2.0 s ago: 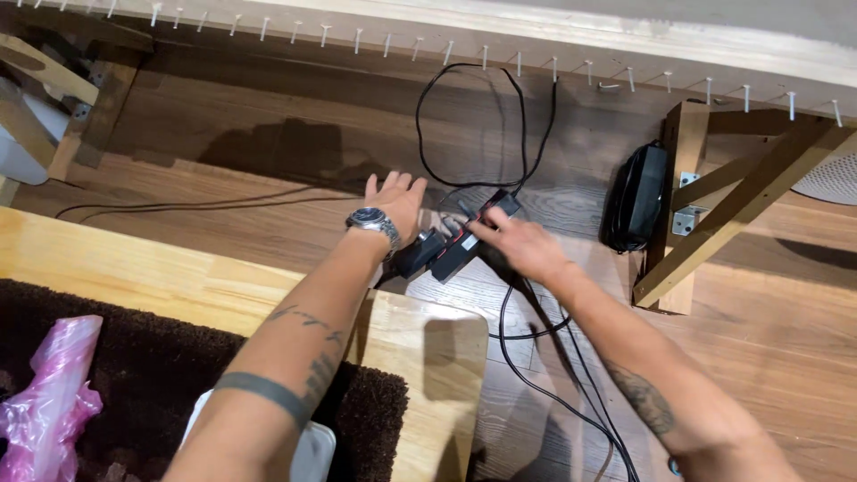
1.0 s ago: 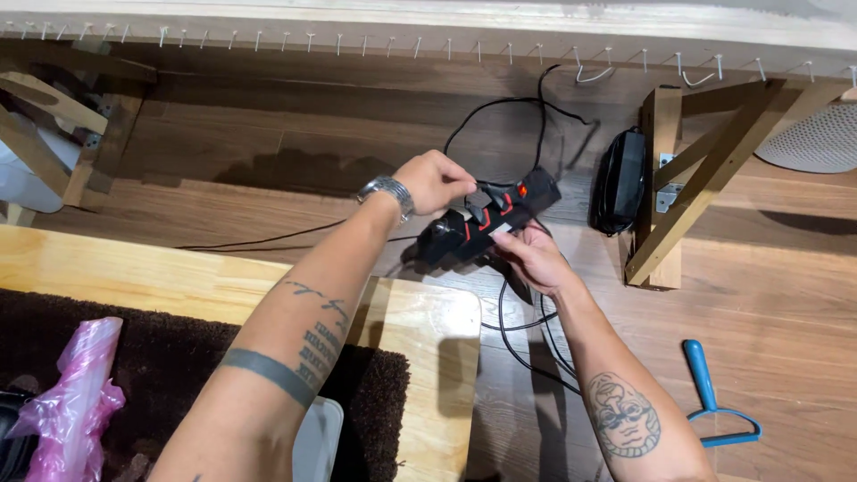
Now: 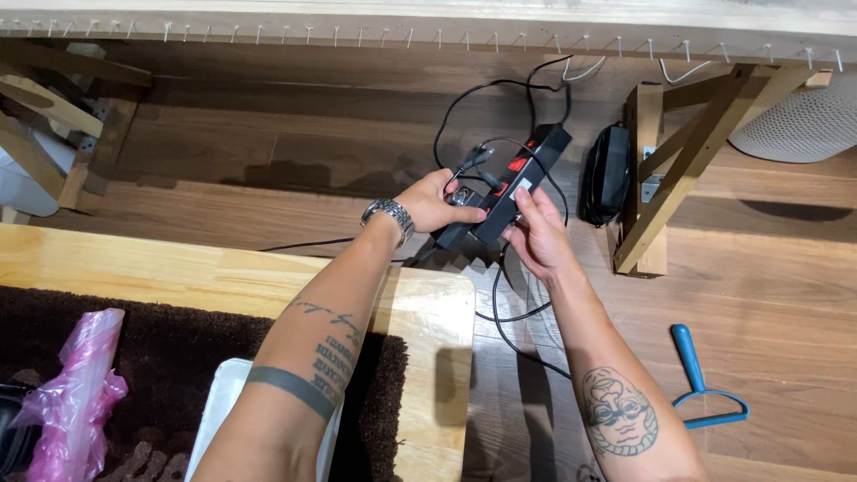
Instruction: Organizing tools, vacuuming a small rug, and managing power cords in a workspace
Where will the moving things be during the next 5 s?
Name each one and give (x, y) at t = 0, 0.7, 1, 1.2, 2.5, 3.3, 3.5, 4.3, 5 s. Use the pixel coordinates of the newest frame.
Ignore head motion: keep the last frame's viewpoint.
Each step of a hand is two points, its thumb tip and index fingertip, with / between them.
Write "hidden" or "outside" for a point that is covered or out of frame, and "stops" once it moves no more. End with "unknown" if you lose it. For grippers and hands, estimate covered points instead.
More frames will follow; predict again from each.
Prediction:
black power strip with red sockets: (522, 183) (532, 182) (537, 207) (513, 211) (506, 207) stops
black power adapter: (458, 221) (459, 217) (426, 213) (445, 219) (419, 222) (445, 177) (497, 186) (511, 367) outside
left hand: (489, 221)/(455, 198) (491, 210)/(464, 185) (470, 197)/(456, 192) (491, 190)/(486, 189) (465, 218)/(459, 206) (464, 177)/(449, 163) (431, 181)/(414, 197) (455, 308)/(448, 293) outside/(600, 478)
right hand: (519, 192)/(514, 182) (536, 194)/(528, 188) (545, 214)/(535, 209) (523, 214)/(513, 208) (485, 235)/(501, 182) (446, 217)/(450, 209) (499, 220)/(512, 210) (526, 407)/(545, 374) outside

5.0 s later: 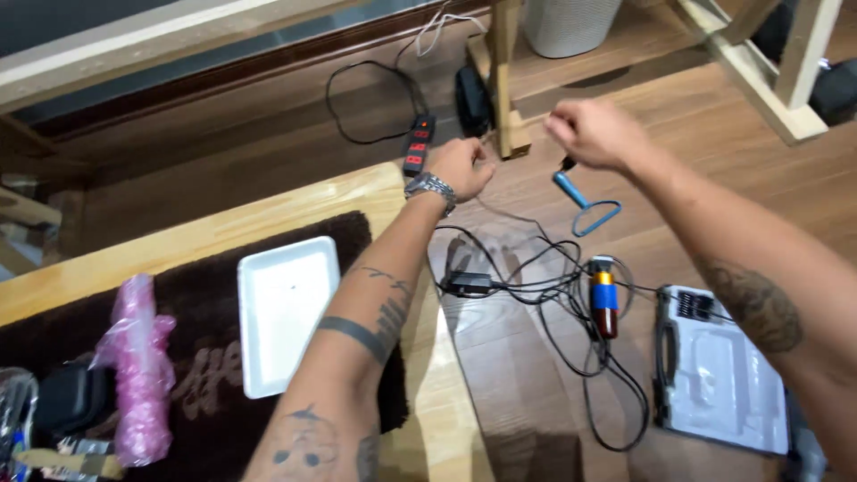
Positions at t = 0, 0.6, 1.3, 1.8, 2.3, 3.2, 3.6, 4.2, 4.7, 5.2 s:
blue hot glue gun with cord: hidden outside outside outside outside outside (684, 160) (769, 143) (763, 262) (731, 177)
red, blue and gold electric clipper: (604, 297) (604, 297) (604, 297) (604, 297) (610, 305) (750, 442) stops
left hand: (490, 170)/(480, 162) (564, 297)/(556, 269) (590, 327)/(552, 292) (751, 238)/(740, 231) (619, 333)/(585, 307) (659, 184)/(651, 193) (695, 168)/(661, 182) (742, 134)/(740, 155) (774, 272)/(736, 285) (749, 209)/(711, 184)
right hand: (550, 123)/(557, 132) outside (811, 305)/(807, 282) (856, 257)/(842, 226) outside (840, 223)/(815, 198) (765, 263)/(726, 252) (766, 272)/(760, 290) outside outside

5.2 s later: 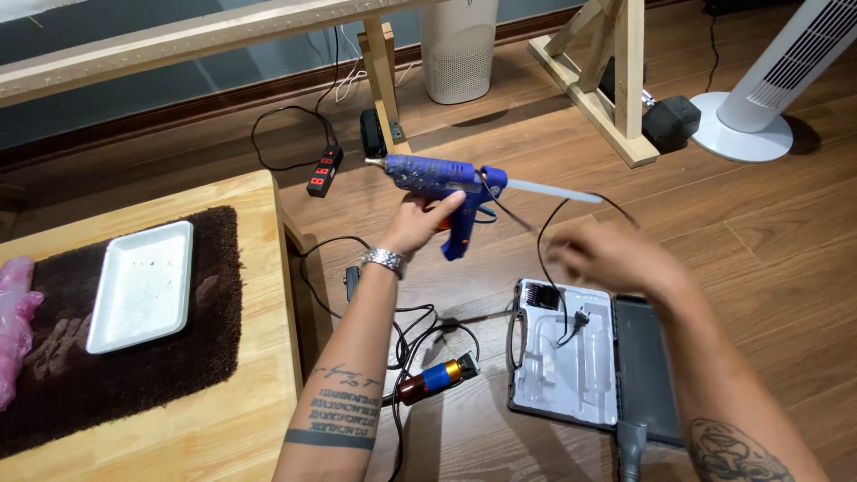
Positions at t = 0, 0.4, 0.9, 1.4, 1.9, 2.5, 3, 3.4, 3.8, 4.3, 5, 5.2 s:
blue hot glue gun with cord: (449, 182) (482, 256) (435, 190) (455, 169) (479, 255) (447, 175) (484, 262) (444, 198) (454, 232) (466, 211) (443, 182) (440, 183)
left hand: (463, 205)/(455, 191) (483, 268)/(481, 268) (431, 173)/(429, 187) (432, 161)/(453, 164) (484, 251)/(479, 255) (432, 162)/(434, 178) (491, 249)/(474, 260) (448, 190)/(438, 196) (440, 194)/(453, 217) (481, 213)/(465, 213) (433, 182)/(435, 188) (429, 175)/(433, 192)
right hand: (558, 258)/(550, 262) (580, 193)/(581, 202) (526, 276)/(497, 284) (463, 318)/(463, 340) (545, 244)/(547, 250) (456, 299)/(438, 312) (538, 266)/(540, 268) (491, 256)/(475, 247) (497, 277)/(492, 285) (520, 231)/(523, 228) (469, 227)/(472, 225) (468, 227)/(469, 213)

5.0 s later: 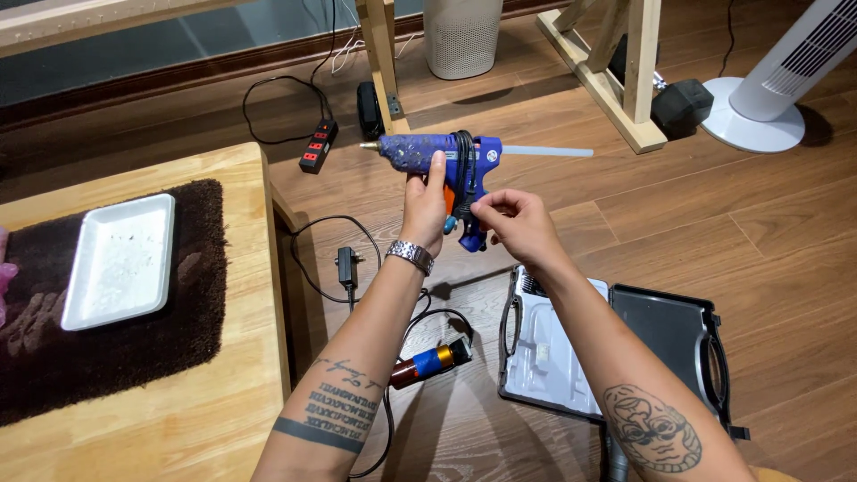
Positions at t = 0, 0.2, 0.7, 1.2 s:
blue hot glue gun with cord: (449, 161) (445, 161) (392, 170) (172, 228)
left hand: (438, 160)/(439, 167) (434, 152)/(437, 171) (374, 156)/(378, 173) (203, 204)/(177, 236)
right hand: (474, 209)/(477, 207) (473, 208)/(475, 194) (409, 213)/(425, 188) (220, 257)/(233, 225)

